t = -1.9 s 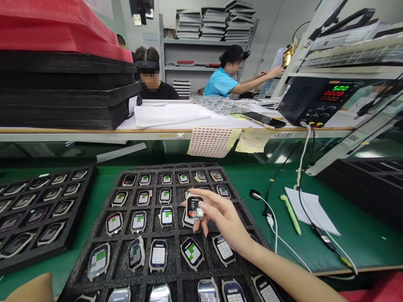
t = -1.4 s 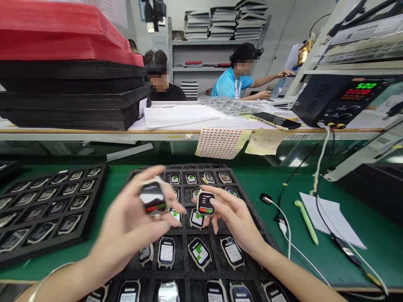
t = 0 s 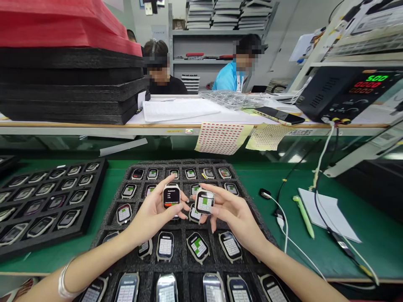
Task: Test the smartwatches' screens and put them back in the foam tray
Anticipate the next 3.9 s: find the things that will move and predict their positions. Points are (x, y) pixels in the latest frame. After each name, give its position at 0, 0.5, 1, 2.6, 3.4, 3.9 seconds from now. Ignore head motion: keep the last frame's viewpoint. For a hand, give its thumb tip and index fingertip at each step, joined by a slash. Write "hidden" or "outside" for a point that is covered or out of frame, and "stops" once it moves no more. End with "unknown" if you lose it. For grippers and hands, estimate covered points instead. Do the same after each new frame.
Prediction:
silver smartwatch: (205, 201) (203, 205) (203, 205) (254, 228) hidden hidden
silver smartwatch: (171, 197) (171, 199) (174, 202) (218, 218) stops
silver smartwatch: hidden hidden hidden (275, 255) (228, 196) (208, 196)
silver smartwatch: (230, 246) (230, 246) (230, 246) hidden (188, 201) (180, 196)
left hand: (182, 202)/(177, 173) (181, 199)/(181, 179) (186, 209)/(180, 179) unknown
right hand: (208, 205)/(201, 184) (207, 209)/(199, 188) (202, 218)/(199, 185) (285, 285)/(266, 241) (229, 216)/(222, 181) (207, 190)/(201, 183)

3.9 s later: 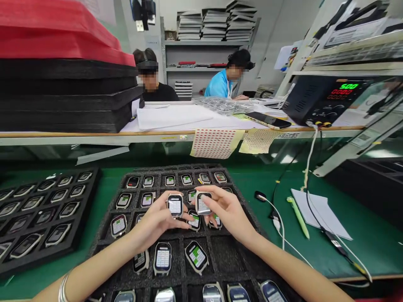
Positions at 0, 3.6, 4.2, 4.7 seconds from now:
silver smartwatch: (203, 203) (194, 201) (200, 209) (195, 212)
silver smartwatch: (175, 205) hidden (169, 210) (166, 210)
right hand: (202, 196)/(196, 189) (196, 212)/(191, 184) (197, 205)/(194, 196) (196, 220)/(191, 196)

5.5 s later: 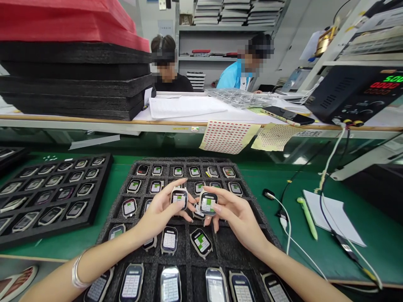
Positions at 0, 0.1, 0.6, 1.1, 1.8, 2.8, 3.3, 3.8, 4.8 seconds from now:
silver smartwatch: (208, 203) (208, 203) (211, 205) (208, 205) (258, 237) hidden hidden hidden hidden
silver smartwatch: (179, 199) (179, 198) (178, 200) (178, 198) (205, 219) (221, 236) (229, 245) stops
silver smartwatch: (169, 240) (169, 240) (169, 240) (169, 240) (169, 240) (169, 240) (170, 242) (186, 196) (181, 198)
silver smartwatch: (201, 242) (201, 242) (201, 242) (201, 242) (201, 242) (200, 247) (206, 233) (209, 193) (211, 200)
left hand: (187, 201)/(188, 179) (189, 206)/(187, 177) (188, 206)/(188, 181) (188, 210)/(187, 180) (217, 238)/(216, 202) (156, 249)/(167, 239) (171, 246)/(177, 232) (192, 199)/(195, 188) (183, 195)/(189, 187)
right hand: (212, 204)/(204, 187) (212, 204)/(204, 187) (213, 201)/(205, 191) (209, 215)/(202, 189) (258, 248)/(247, 219) (210, 261)/(196, 246) (214, 261)/(202, 225) (208, 206)/(208, 182) (214, 192)/(206, 187)

